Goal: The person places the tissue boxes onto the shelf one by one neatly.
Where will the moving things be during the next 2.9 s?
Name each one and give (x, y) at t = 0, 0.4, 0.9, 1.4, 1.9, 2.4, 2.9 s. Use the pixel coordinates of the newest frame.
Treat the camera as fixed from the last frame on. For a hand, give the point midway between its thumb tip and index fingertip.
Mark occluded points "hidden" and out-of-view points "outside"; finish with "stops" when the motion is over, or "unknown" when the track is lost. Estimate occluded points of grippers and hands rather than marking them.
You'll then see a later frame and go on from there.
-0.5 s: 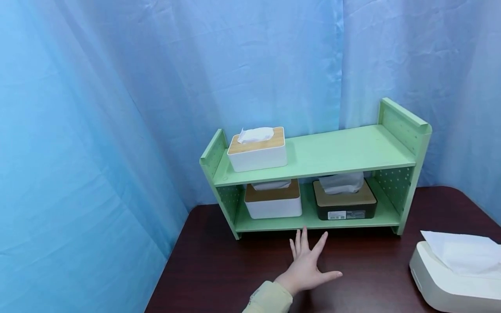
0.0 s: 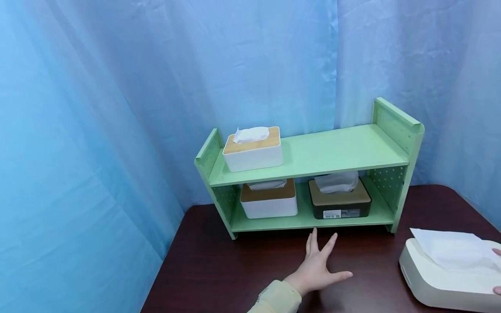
cream tissue box with rounded corners: (431, 269) (416, 267) (402, 265) (368, 261) (350, 260) (344, 263) (343, 264)
left hand: (346, 250) (350, 252) (356, 258) (355, 263) (335, 260) (326, 266) (323, 266)

